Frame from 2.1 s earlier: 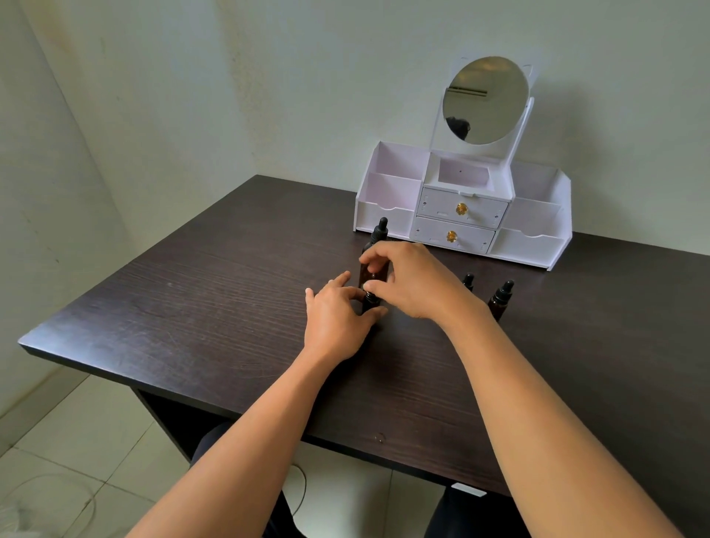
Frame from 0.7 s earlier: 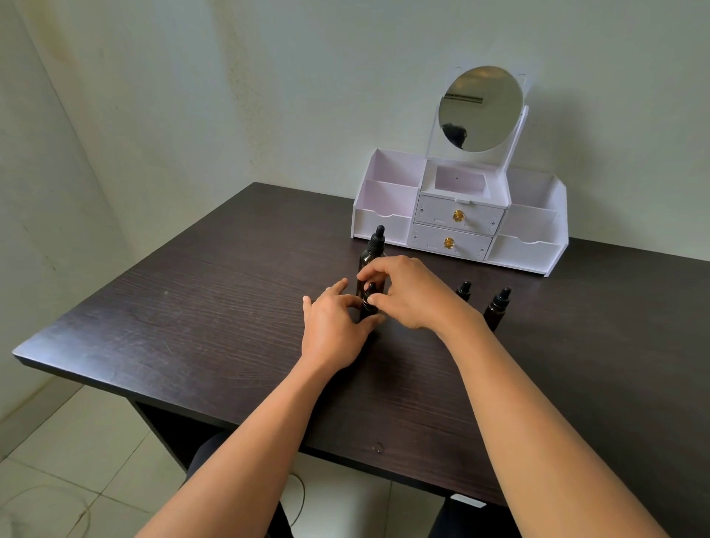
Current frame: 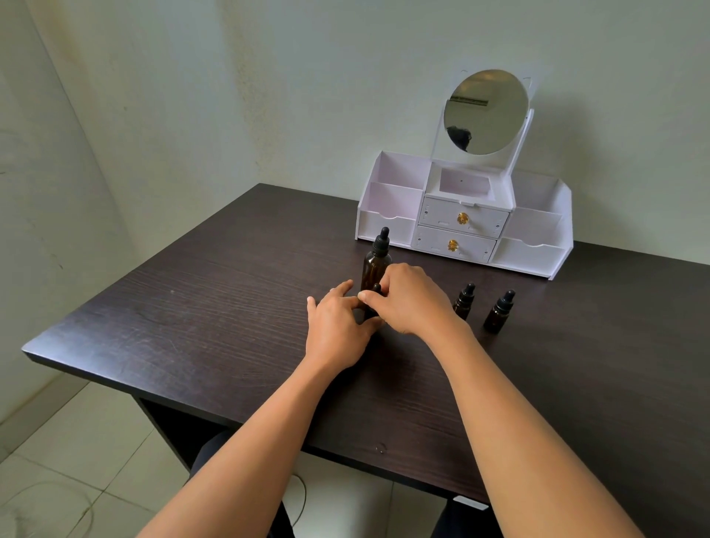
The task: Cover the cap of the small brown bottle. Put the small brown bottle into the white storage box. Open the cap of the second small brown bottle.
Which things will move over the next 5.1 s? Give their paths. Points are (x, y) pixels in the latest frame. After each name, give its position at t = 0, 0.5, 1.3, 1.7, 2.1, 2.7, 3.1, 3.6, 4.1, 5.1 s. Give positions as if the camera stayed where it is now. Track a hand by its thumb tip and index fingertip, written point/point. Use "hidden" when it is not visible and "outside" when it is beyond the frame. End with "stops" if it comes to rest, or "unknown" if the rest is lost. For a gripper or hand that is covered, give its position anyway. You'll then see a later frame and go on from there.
small brown bottle: (367, 315) (367, 315) (479, 255) (515, 182) (492, 176) hidden hidden hidden hidden hidden
small black dropper cap: (376, 291) (416, 273) (492, 240) (530, 165) (501, 161) (488, 192) stops
small brown bottle: (461, 308) (461, 308) (461, 308) (461, 308) (461, 308) (461, 308) (461, 308) (461, 308) (454, 313) (361, 319)
small black dropper cap: (467, 293) (467, 293) (467, 293) (467, 293) (467, 293) (467, 293) (467, 293) (467, 293) (462, 288) (369, 295)
left hand: (378, 313)/(369, 294) (373, 316)/(369, 293) (400, 286)/(353, 261) (389, 287)/(365, 273) (388, 287)/(364, 272) (389, 286)/(361, 268) (390, 286)/(363, 269) (390, 287)/(364, 272) (391, 286)/(359, 265) (375, 315)/(364, 302)
right hand: (361, 290)/(378, 297) (361, 284)/(383, 279) (490, 226)/(497, 244) (535, 152)/(532, 149) (507, 154)/(500, 151) (498, 188)/(486, 177) (503, 164)/(499, 151) (466, 250)/(471, 240) (452, 290)/(455, 280) (352, 290)/(374, 291)

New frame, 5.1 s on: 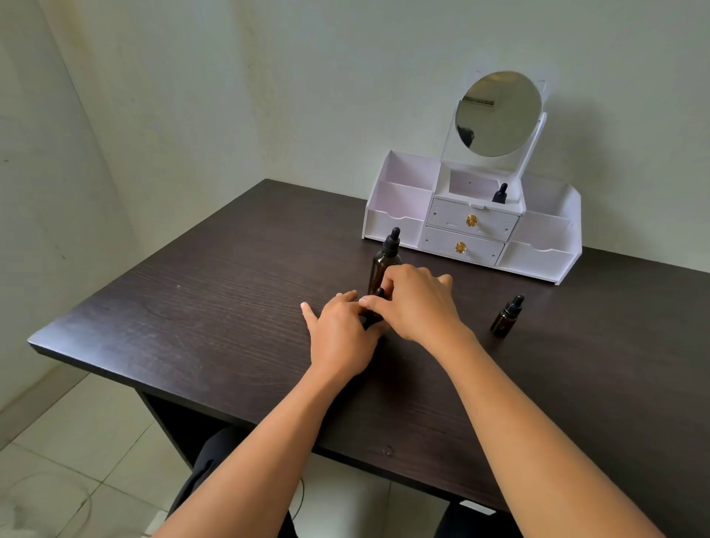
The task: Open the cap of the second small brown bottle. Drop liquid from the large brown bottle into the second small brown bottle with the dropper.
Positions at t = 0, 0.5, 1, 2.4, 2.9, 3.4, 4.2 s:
small black dropper cap: (378, 296) (381, 277) (382, 275) (403, 293) stops
right hand: (361, 291)/(383, 292) (364, 279)/(376, 268) (370, 278)/(377, 264) (407, 296)/(410, 291) (413, 281)/(417, 272) (398, 228)/(395, 226) (396, 228)/(395, 222)

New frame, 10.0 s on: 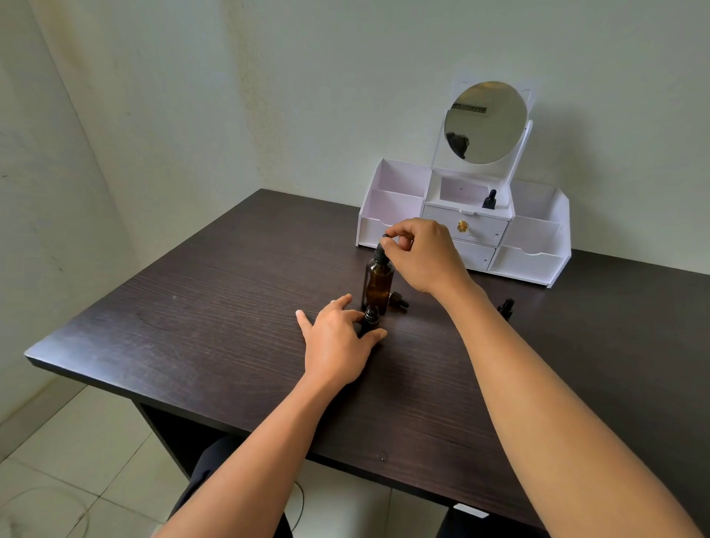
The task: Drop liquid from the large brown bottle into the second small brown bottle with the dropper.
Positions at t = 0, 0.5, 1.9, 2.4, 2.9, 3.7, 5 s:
large glass dropper with black cap: (382, 253) (390, 221) (398, 254) (392, 262) (389, 270) (410, 207) (383, 251)
right hand: (386, 237)/(385, 235) (397, 207)/(394, 207) (405, 241)/(401, 236) (400, 248)/(394, 247) (388, 261)/(390, 254) (413, 203)/(418, 185) (386, 231)/(383, 229)

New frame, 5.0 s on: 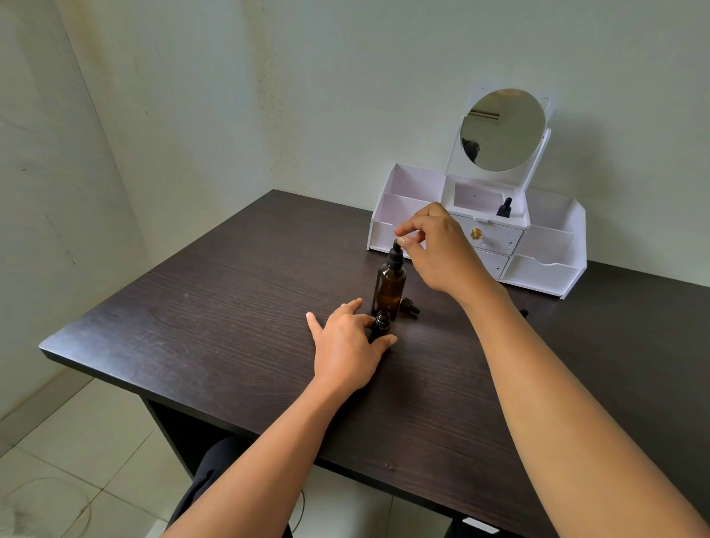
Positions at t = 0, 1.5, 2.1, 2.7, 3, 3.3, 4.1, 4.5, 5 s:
large glass dropper with black cap: (396, 256) (414, 212) (421, 229) (404, 257) (402, 261) stops
right hand: (400, 236)/(397, 234) (426, 197)/(415, 189) (434, 214)/(427, 205) (413, 245)/(405, 237) (410, 249)/(403, 242) (410, 250)/(405, 249) (398, 266)/(396, 252) (397, 267)/(396, 253) (394, 267)/(396, 239)

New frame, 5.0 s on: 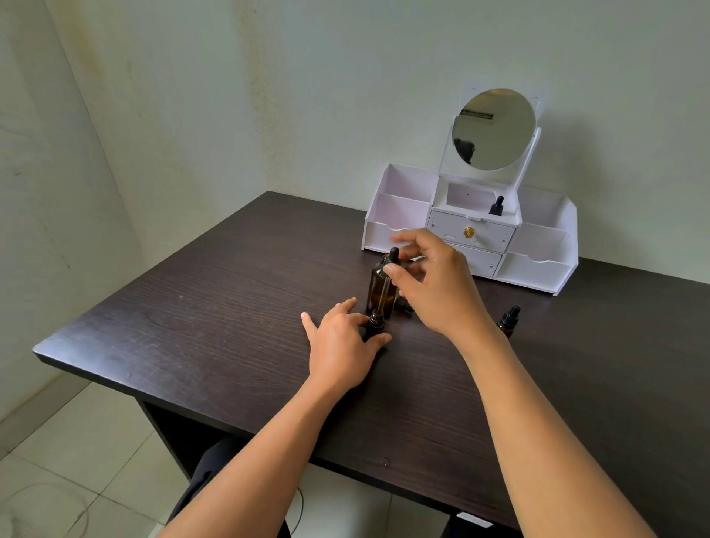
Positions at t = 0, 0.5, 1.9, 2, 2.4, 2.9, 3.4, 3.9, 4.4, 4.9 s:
large glass dropper with black cap: (390, 263) (417, 208) (389, 251) (388, 257) (388, 256) (385, 256) (385, 257) (398, 220) (426, 211) (404, 251)
right hand: (387, 266)/(388, 238) (415, 208)/(421, 188) (394, 240)/(389, 236) (396, 240)/(389, 239) (393, 241)/(388, 233) (391, 241)/(386, 230) (391, 243)/(388, 228) (407, 206)/(401, 206) (437, 197)/(435, 197) (413, 238)/(411, 237)

